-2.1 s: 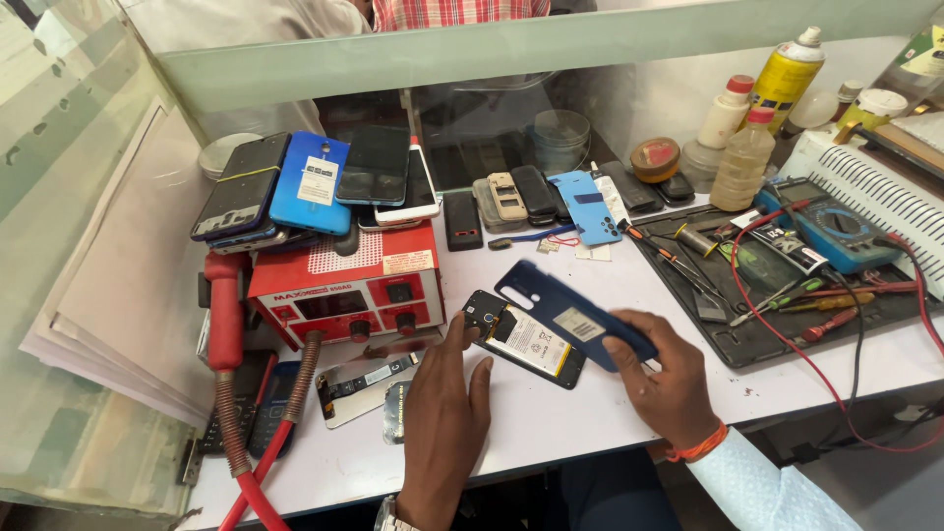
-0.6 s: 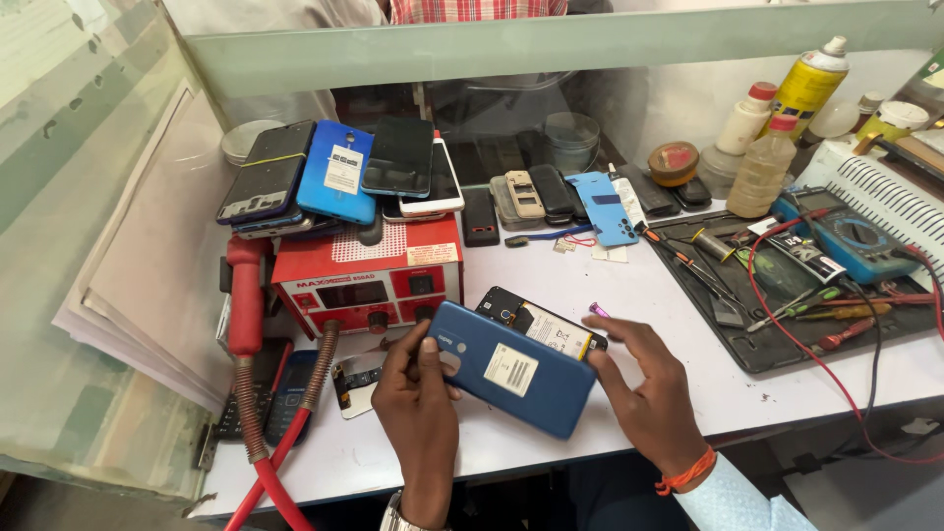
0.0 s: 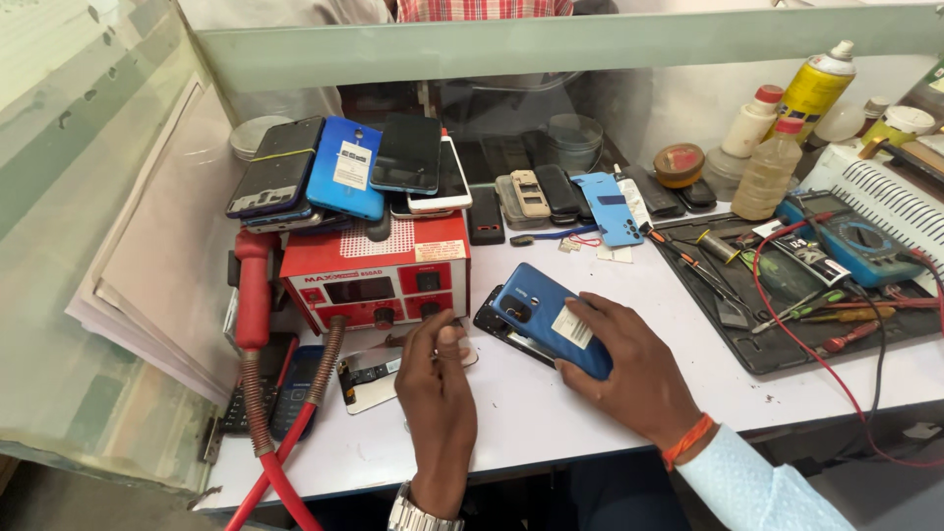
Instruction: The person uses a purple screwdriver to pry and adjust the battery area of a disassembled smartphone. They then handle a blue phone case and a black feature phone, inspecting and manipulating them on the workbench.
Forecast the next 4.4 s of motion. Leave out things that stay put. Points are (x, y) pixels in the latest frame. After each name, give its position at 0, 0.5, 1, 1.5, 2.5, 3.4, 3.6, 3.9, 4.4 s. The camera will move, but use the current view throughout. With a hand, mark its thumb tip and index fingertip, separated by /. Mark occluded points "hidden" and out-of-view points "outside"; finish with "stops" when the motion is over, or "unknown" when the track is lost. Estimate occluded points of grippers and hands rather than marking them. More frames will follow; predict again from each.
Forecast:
dark blue phone back cover with white label: (558, 320) (533, 327) (535, 325) (538, 329) (557, 300) (555, 291) (556, 291) (553, 288) (563, 275)
left hand: (452, 329)/(456, 317) (450, 329)/(462, 329) (459, 331)/(466, 329) (555, 383)/(526, 396) (507, 282)/(511, 270) (501, 241)/(527, 248) (496, 242)/(522, 248) (492, 239)/(518, 248) (525, 241)/(531, 231)
right hand: (561, 367)/(571, 301) (536, 365)/(546, 315) (539, 359)/(548, 309) (540, 361)/(558, 312) (554, 342)/(601, 272) (561, 290)/(582, 252) (562, 221)/(557, 221) (544, 220)/(537, 245) (566, 212)/(548, 228)

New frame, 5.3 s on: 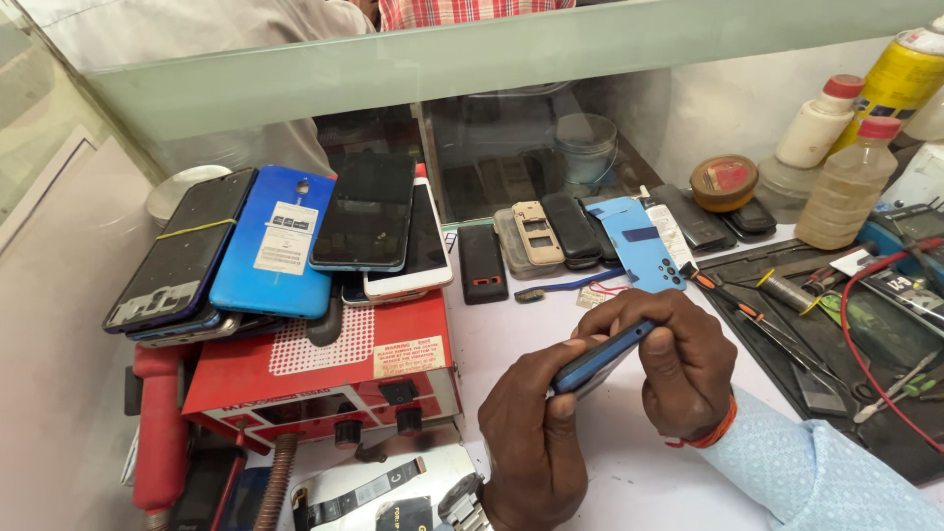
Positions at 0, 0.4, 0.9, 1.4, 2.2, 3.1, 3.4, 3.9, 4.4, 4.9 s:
dark blue phone back cover with white label: (603, 360) (601, 357) (610, 373) (611, 377) (569, 345) (551, 311) (557, 311) (567, 298) stops
left hand: (566, 386)/(574, 347) (567, 381)/(575, 345) (580, 393)/(587, 362) (578, 393)/(590, 367) (535, 352)/(551, 325) (512, 322)/(535, 309) (512, 324)/(540, 306) (520, 324)/(557, 318) (515, 324)/(551, 321) (515, 324)/(553, 327)
right hand: (660, 338)/(624, 332) (647, 337)/(619, 333) (643, 367)/(621, 342) (641, 370)/(622, 357) (603, 311)/(582, 305) (579, 281)/(543, 273) (582, 280)/(547, 276) (594, 272)/(558, 261) (590, 278)/(554, 268) (589, 284)/(555, 261)

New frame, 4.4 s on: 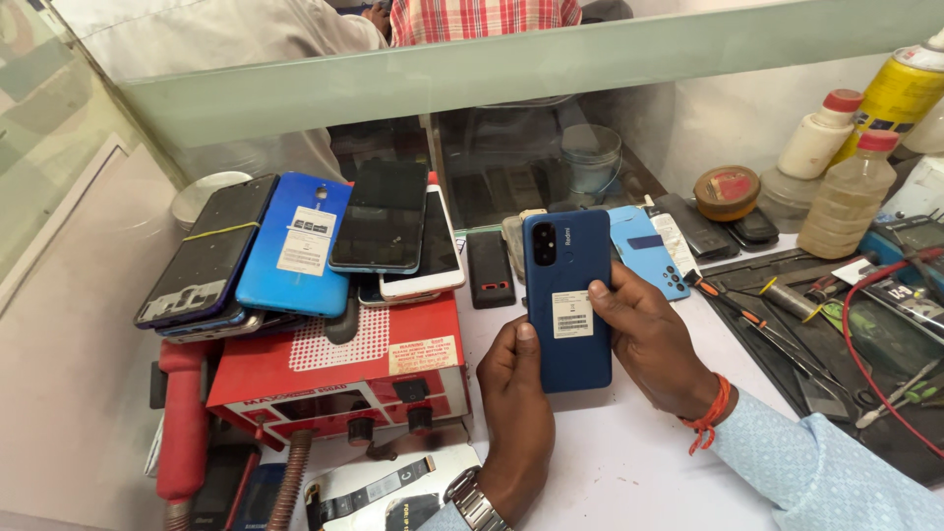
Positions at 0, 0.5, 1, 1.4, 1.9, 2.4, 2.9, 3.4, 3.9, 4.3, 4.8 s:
dark blue phone back cover with white label: (569, 301) (570, 301) (571, 301) (572, 299) (571, 280) (549, 275) (549, 272) (547, 273) (548, 276) (551, 273) (577, 307)
left hand: (524, 325)/(558, 323) (524, 325)/(561, 328) (525, 323)/(562, 333) (527, 323)/(565, 337) (528, 324)/(568, 321) (511, 320)/(554, 323) (513, 318)/(553, 318) (562, 328)/(554, 312) (569, 335)/(555, 316) (571, 335)/(558, 313) (575, 331)/(589, 351)
right hand: (597, 280)/(562, 271) (595, 286)/(563, 265) (595, 286)/(562, 270) (595, 283)/(565, 267) (596, 274)/(562, 270) (572, 340)/(546, 278) (564, 342)/(546, 274) (566, 326)/(550, 273) (576, 302)/(551, 271) (576, 303)/(553, 278) (591, 278)/(562, 280)

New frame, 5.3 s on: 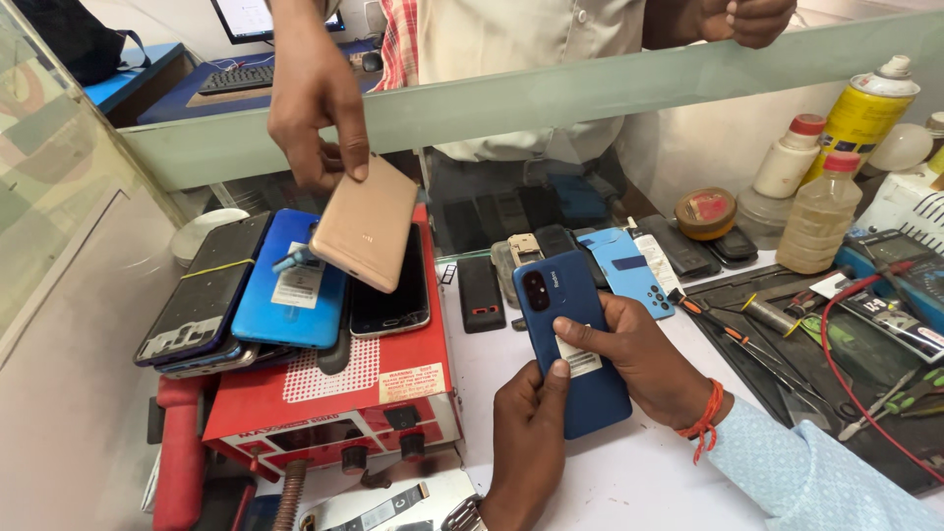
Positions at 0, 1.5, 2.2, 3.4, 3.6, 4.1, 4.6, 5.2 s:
dark blue phone back cover with white label: (572, 342) (571, 346) (567, 366) (586, 440) (587, 440) (582, 430) (576, 344) (542, 325)
left hand: (563, 361)/(581, 391) (555, 358)/(577, 383) (538, 349)/(569, 380) (527, 363)/(543, 405) (525, 363)/(543, 405) (506, 358)/(538, 390) (543, 351)/(554, 402) (508, 341)/(539, 377)
right hand: (562, 321)/(553, 321) (594, 285)/(557, 304) (589, 291)/(552, 304) (549, 354)/(551, 378) (552, 351)/(548, 373) (568, 362)/(553, 379) (593, 294)/(571, 301) (556, 356)/(541, 352)

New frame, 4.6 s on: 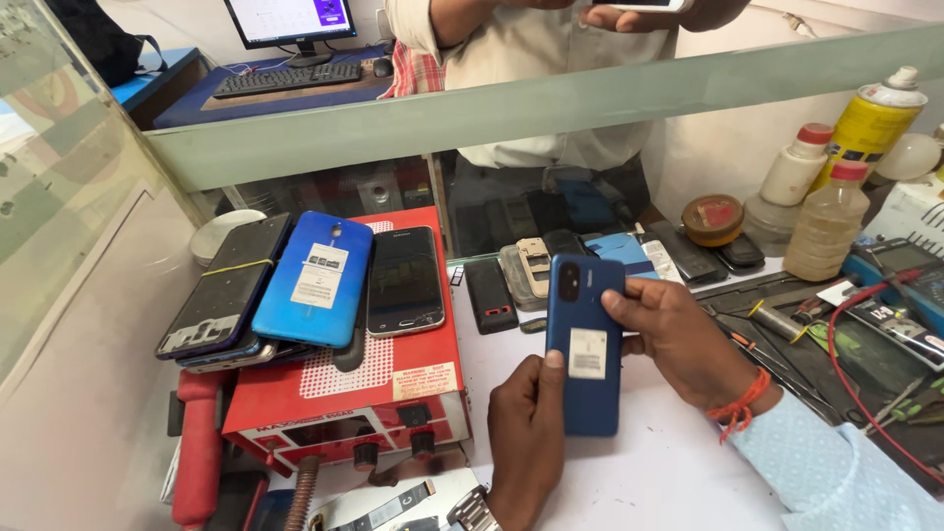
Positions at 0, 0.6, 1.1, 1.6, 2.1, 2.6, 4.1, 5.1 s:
dark blue phone back cover with white label: (586, 345) (552, 326) (561, 297) (561, 295) (539, 286) (537, 282) (607, 434) (597, 422)
left hand: (553, 352)/(563, 402) (518, 341)/(548, 378) (527, 344)/(562, 384) (527, 342)/(555, 387) (505, 339)/(548, 363) (515, 342)/(555, 371) (551, 371)/(556, 419) (513, 370)/(550, 406)
right hand: (603, 296)/(581, 303) (566, 357)/(550, 353) (571, 326)/(557, 311) (554, 376)/(552, 318) (552, 367)/(539, 325) (572, 323)/(548, 326) (559, 355)/(560, 375) (578, 391)/(556, 396)

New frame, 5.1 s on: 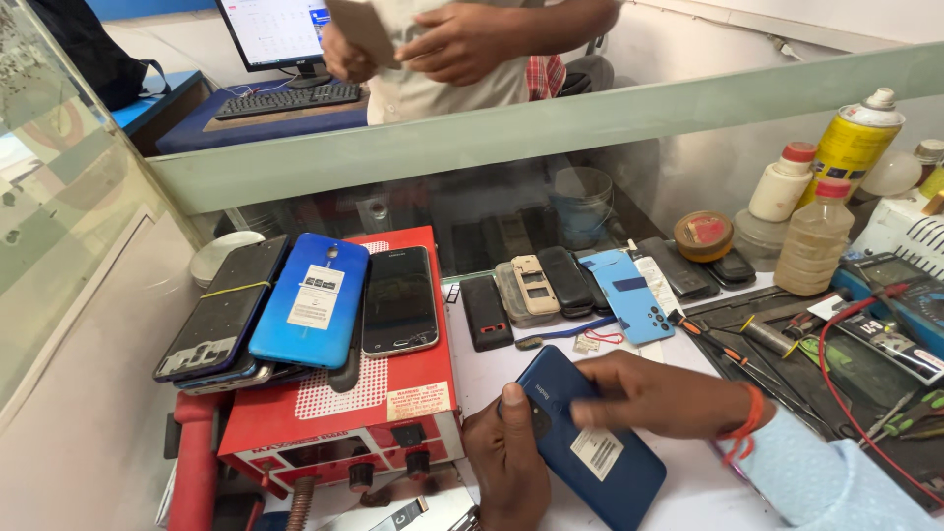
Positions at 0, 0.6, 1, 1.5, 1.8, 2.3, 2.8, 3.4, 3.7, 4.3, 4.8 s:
dark blue phone back cover with white label: (592, 440) (582, 335) (568, 314) (548, 303) (547, 305) (534, 323) (486, 357) stops
left hand: (508, 388)/(546, 424) (542, 367)/(562, 404) (554, 370)/(560, 404) (541, 366)/(551, 394) (537, 364)/(552, 397) (577, 399)/(576, 449) (575, 416)/(570, 460) (561, 408)/(563, 457) (558, 412)/(562, 455) (550, 412)/(561, 455) (514, 390)/(545, 435)
right hand: (572, 409)/(551, 414) (585, 320)/(570, 320) (587, 315)/(565, 317) (568, 367)/(546, 331) (564, 368)/(547, 332) (548, 363)/(544, 320) (506, 395)/(498, 336) (533, 402)/(516, 342) (524, 382)/(524, 355) (525, 385)/(525, 369) (546, 391)/(547, 368)

